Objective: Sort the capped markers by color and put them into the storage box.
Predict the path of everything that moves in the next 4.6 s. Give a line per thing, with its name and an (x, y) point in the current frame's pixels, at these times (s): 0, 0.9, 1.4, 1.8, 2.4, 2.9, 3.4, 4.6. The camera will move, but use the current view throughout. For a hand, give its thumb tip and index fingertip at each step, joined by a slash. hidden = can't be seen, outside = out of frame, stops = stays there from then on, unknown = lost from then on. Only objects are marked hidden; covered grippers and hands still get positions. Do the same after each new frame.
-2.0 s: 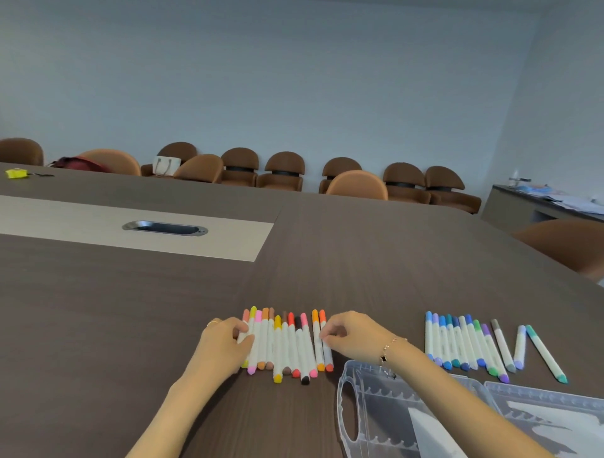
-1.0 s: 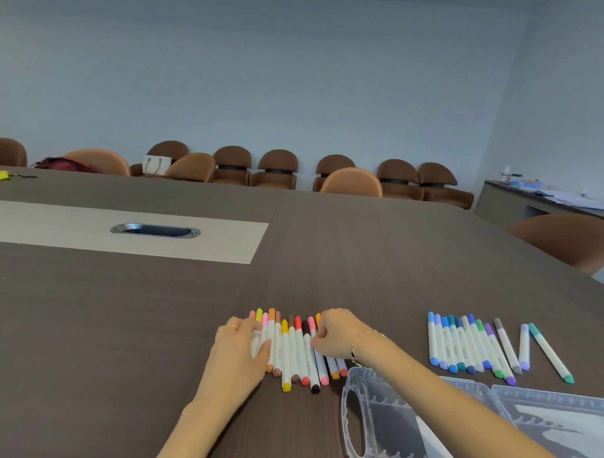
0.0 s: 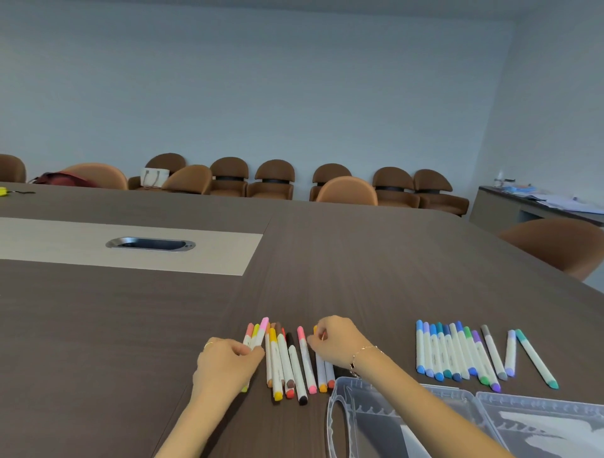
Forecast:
light pink marker: (258, 345) (359, 427) (358, 437) (358, 441) (358, 434) stops
bright pink marker: (307, 360) (307, 360) (313, 358) (313, 343) (374, 384) (376, 436) stops
salmon marker: (246, 340) (246, 340) (246, 340) (246, 340) (246, 340) (246, 340) (240, 357) (387, 427)
left hand: (257, 345)/(256, 368) (284, 359)/(293, 351) (311, 341)/(298, 355) (313, 332)/(297, 348) (378, 366)/(363, 383) (249, 351)/(240, 349) (231, 354)/(224, 353) (283, 330)/(274, 345)
right hand: (306, 331)/(314, 348) (344, 403)/(358, 432) (340, 409)/(354, 430) (343, 414)/(361, 439) (369, 347)/(377, 380) (358, 394)/(374, 418) (357, 416)/(378, 435) (366, 387)/(373, 402)

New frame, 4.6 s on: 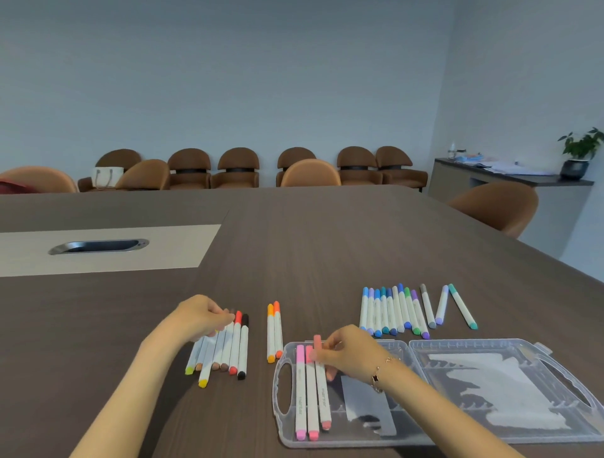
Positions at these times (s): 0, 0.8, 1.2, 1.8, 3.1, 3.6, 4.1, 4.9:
salmon marker: (322, 382) (325, 393) stops
red-orange marker: (277, 330) (303, 324) (316, 321) (337, 387) (335, 394) stops
red marker: (235, 343) (235, 343) (235, 343) (235, 343) (235, 343) (253, 345) (333, 344) (354, 396)
left hand: (232, 312)/(225, 327) (282, 323)/(270, 308) (313, 319)/(312, 328) (226, 302)/(220, 318) (249, 328)/(239, 335) (243, 338)/(232, 334) (320, 329)/(317, 341) (220, 317)/(214, 328)
right hand: (308, 352)/(317, 364) (312, 371)/(325, 362) (329, 306)/(324, 320) (319, 360)/(337, 376) (319, 363)/(341, 375) (325, 358)/(338, 376) (307, 309)/(305, 327) (330, 356)/(336, 363)

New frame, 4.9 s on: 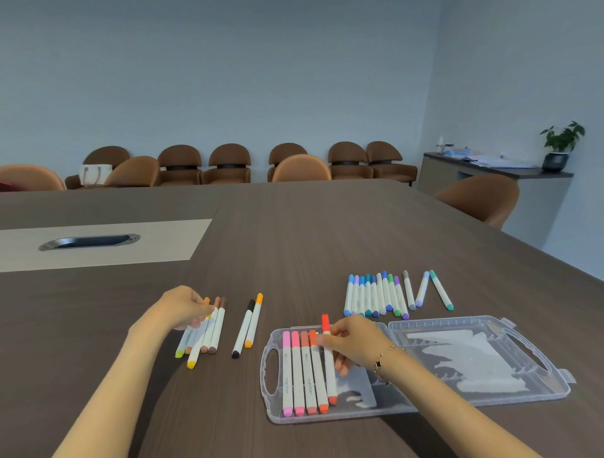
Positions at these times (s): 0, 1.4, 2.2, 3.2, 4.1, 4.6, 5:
lime yellow marker: (186, 335) (198, 328) (331, 333) (332, 357) stops
yellow marker: (198, 342) (198, 342) (198, 342) (227, 327) (338, 335) (343, 355) (344, 357)
left hand: (211, 304)/(205, 315) (201, 322)/(191, 324) (256, 295)/(250, 307) (228, 319)/(216, 324) (251, 300)/(242, 313) (230, 318)/(225, 324) (252, 301)/(247, 305)
right hand: (314, 336)/(321, 342) (313, 342)/(328, 344) (325, 307)/(325, 325) (323, 345)/(338, 344) (328, 308)/(335, 332) (329, 332)/(347, 349) (326, 330)/(346, 341)

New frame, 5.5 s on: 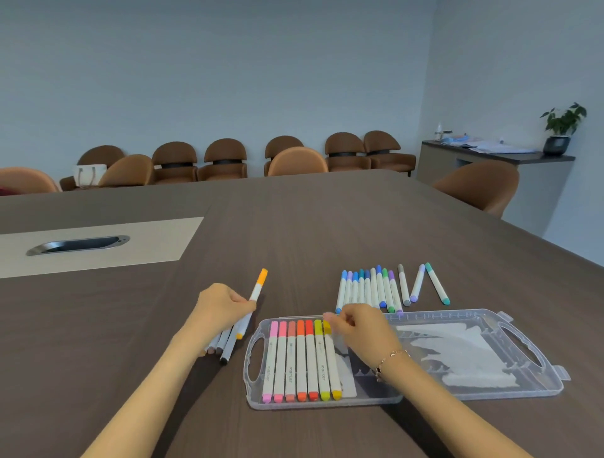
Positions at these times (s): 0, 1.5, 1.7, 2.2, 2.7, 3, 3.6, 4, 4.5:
amber orange marker: (252, 303) (342, 360) stops
ochre orange marker: (205, 349) (216, 327) (214, 330) (307, 328) (355, 344) (354, 351) (354, 358) (353, 359) (358, 366)
light brown marker: (213, 343) (213, 343) (213, 343) (213, 343) (213, 343) (213, 343) (234, 330) (229, 331) (321, 327)
left hand: (254, 301)/(246, 314) (216, 321)/(206, 330) (217, 328)/(205, 333) (306, 319)/(308, 328) (231, 307)/(231, 316) (239, 317)/(226, 336) (232, 323)/(226, 337) (230, 324)/(222, 337) (320, 316)/(323, 324)
right hand: (322, 311)/(334, 330) (327, 333)/(344, 345) (330, 326)/(348, 341) (306, 298)/(298, 311) (341, 319)/(357, 337) (338, 326)/(357, 344) (334, 336)/(358, 345) (335, 335)/(358, 346) (311, 302)/(309, 317)

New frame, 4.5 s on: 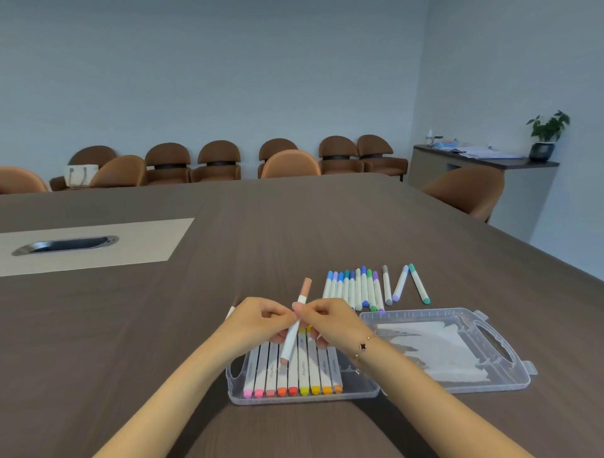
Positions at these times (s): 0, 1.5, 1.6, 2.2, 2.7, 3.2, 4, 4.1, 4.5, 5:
light brown marker: (295, 321) (344, 357) stops
dark brown marker: (232, 308) (274, 309) (293, 316) (350, 347) (352, 352) (347, 348) stops
black marker: (215, 333) (215, 333) (220, 333) (234, 334) (236, 337) (229, 328) (355, 337) (361, 340) (362, 353) (357, 352)
left hand: (301, 314)/(304, 322) (280, 305)/(277, 319) (301, 310)/(297, 324) (233, 324)/(222, 336) (240, 324)/(231, 336) (236, 321)/(236, 324) (289, 286)/(296, 282) (281, 287)/(288, 285) (272, 294)/(278, 295) (321, 365)/(318, 314)
right hand: (293, 300)/(291, 315) (307, 298)/(305, 312) (297, 295)/(293, 314) (336, 330)/(359, 343) (338, 335)/(359, 347) (337, 318)/(354, 337) (352, 317)/(360, 331) (353, 318)/(362, 334) (357, 333)/(366, 343) (356, 342)/(371, 347)

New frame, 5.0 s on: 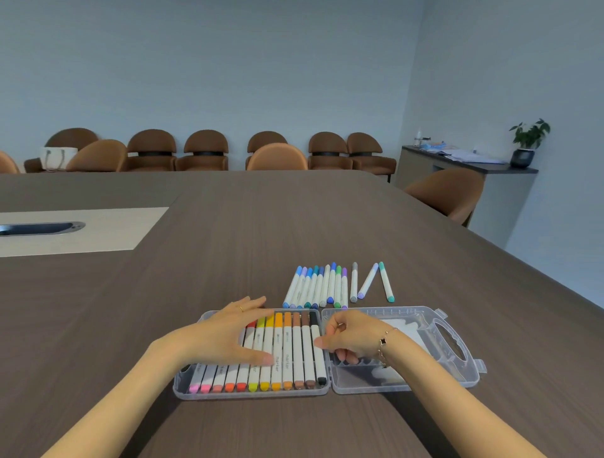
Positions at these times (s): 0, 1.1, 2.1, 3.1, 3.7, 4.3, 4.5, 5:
black marker: (317, 348) (296, 351) stops
light blue marker: (293, 287) (293, 287) (293, 290) (304, 288) (305, 285) (311, 328) (323, 346) (320, 348)
turquoise marker: (386, 282) (386, 282) (388, 275) (385, 266) (388, 256) stops
periwinkle marker: (368, 280) (368, 280) (368, 280) (371, 274) (372, 259) stops
left hand: (272, 361)/(279, 310) (276, 294)/(271, 282) (295, 286)/(286, 291) (306, 284)/(296, 293) (307, 283)/(300, 292) (320, 327)/(313, 336) (326, 346)/(323, 350) (321, 348)/(310, 353)
right hand: (313, 339)/(327, 344) (329, 317)/(343, 317) (378, 272)/(384, 277) (370, 277)/(374, 269) (361, 263)/(362, 262) (342, 282)/(344, 292) (329, 278)/(333, 285) (304, 277)/(317, 281)

